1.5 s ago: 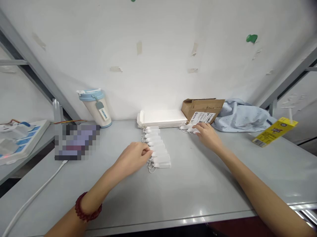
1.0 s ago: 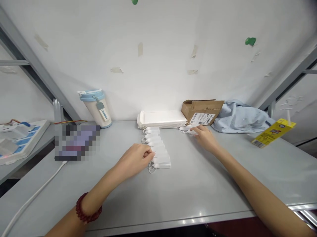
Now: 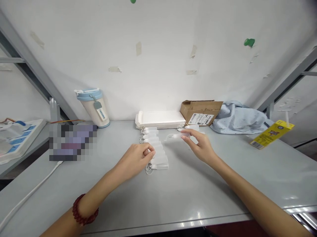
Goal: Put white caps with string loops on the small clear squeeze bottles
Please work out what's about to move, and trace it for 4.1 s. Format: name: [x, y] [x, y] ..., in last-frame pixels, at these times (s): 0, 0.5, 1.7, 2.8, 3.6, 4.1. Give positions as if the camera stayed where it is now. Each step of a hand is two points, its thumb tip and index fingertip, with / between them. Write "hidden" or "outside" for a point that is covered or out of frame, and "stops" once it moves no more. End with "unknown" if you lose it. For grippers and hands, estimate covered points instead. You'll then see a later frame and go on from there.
small clear squeeze bottle with white cap: [182, 136] [173, 144] [173, 147] [172, 152] stops
left hand: [154, 153]/[154, 158] [158, 154]/[159, 158] [159, 152]/[161, 157] [161, 159]/[162, 164] [161, 159]/[163, 164] [158, 148]/[160, 159]
right hand: [184, 136]/[180, 133] [178, 144]/[175, 142] [176, 146]/[172, 146] [174, 152]/[170, 152] [174, 153]/[169, 153] [174, 152]/[170, 149]

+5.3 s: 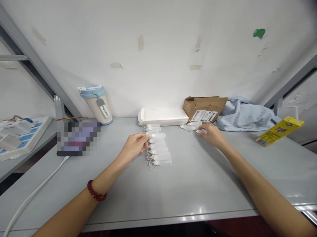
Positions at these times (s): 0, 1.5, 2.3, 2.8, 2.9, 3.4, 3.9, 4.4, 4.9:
small clear squeeze bottle with white cap: [202, 132] [190, 136] [180, 148] [180, 150] stops
left hand: [150, 135]/[150, 141] [147, 134]/[147, 142] [160, 144]/[162, 143] [162, 146]/[163, 150] [163, 147]/[163, 150] [165, 149]/[166, 154] [166, 150]/[168, 155] stops
right hand: [200, 133]/[198, 131] [186, 137]/[184, 138] [178, 150]/[175, 151] [177, 152]/[173, 153] stops

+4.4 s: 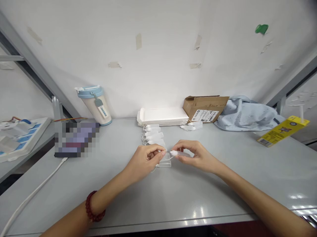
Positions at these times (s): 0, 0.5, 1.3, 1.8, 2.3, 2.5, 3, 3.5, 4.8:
right hand: [177, 156]/[172, 155] [177, 155]/[172, 155] [178, 156]/[173, 156] [177, 156]/[172, 156] [177, 157]/[171, 156] [177, 158]/[171, 156] [177, 157]/[171, 155] [177, 156]/[172, 154] [177, 155]/[173, 148]

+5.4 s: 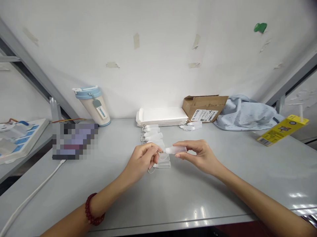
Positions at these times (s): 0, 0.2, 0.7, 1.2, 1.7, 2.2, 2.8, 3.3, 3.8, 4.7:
small clear squeeze bottle with white cap: [176, 150] [175, 150] [173, 153] [174, 151] [174, 150] [157, 136] [159, 140] stops
small clear squeeze bottle with white cap: [189, 128] [189, 128] [189, 128] [189, 128] [189, 128] [189, 128] [190, 129] [190, 130] [193, 130] [177, 146]
left hand: [157, 148]/[162, 155] [157, 147]/[161, 154] [160, 152]/[160, 160] [160, 151]/[157, 160] [160, 152]/[158, 160] [149, 138]/[146, 147] [149, 142]/[147, 150] [147, 140]/[145, 149] [145, 135]/[145, 142] [155, 140]/[155, 148]
right hand: [176, 155]/[172, 148] [176, 155]/[172, 149] [174, 158]/[170, 150] [175, 155]/[171, 149] [175, 156]/[171, 150] [186, 132]/[183, 127] [185, 134]/[183, 132] [190, 131]/[183, 130] [188, 130]/[185, 124] [181, 144]/[174, 144]

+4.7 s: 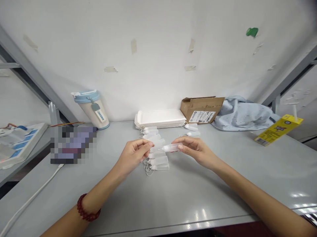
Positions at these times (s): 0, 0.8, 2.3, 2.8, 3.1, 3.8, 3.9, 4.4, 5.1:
left hand: [153, 143]/[153, 150] [156, 146]/[157, 153] [157, 146]/[157, 153] [158, 147]/[158, 154] [158, 148]/[159, 154] [158, 151]/[158, 158] stops

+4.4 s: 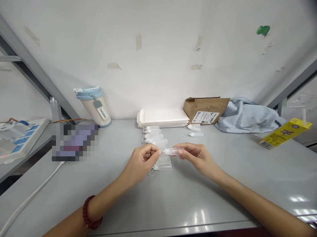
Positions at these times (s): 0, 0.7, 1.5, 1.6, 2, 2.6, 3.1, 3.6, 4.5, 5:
small clear squeeze bottle with white cap: [172, 151] [174, 151] [172, 156] [167, 150] [157, 139] stops
small clear squeeze bottle with white cap: [197, 134] [197, 134] [197, 134] [197, 134] [195, 136] [195, 135] [197, 136] [190, 138] [181, 153] [181, 154]
left hand: [162, 153]/[160, 159] [161, 152]/[160, 157] [159, 153]/[158, 158] [153, 145]/[152, 150] [144, 135]/[143, 139] [145, 138]/[146, 141] [142, 138]/[142, 135] [149, 140]/[150, 137] [163, 154]/[165, 156] [164, 154]/[164, 165]
right hand: [178, 151]/[172, 150] [180, 150]/[174, 148] [174, 162]/[169, 159] [175, 159]/[170, 155] [190, 137]/[186, 135] [196, 138]/[190, 135] [199, 138]/[192, 136] [187, 140]/[182, 138] [179, 151]/[174, 153] [178, 154]/[173, 154]

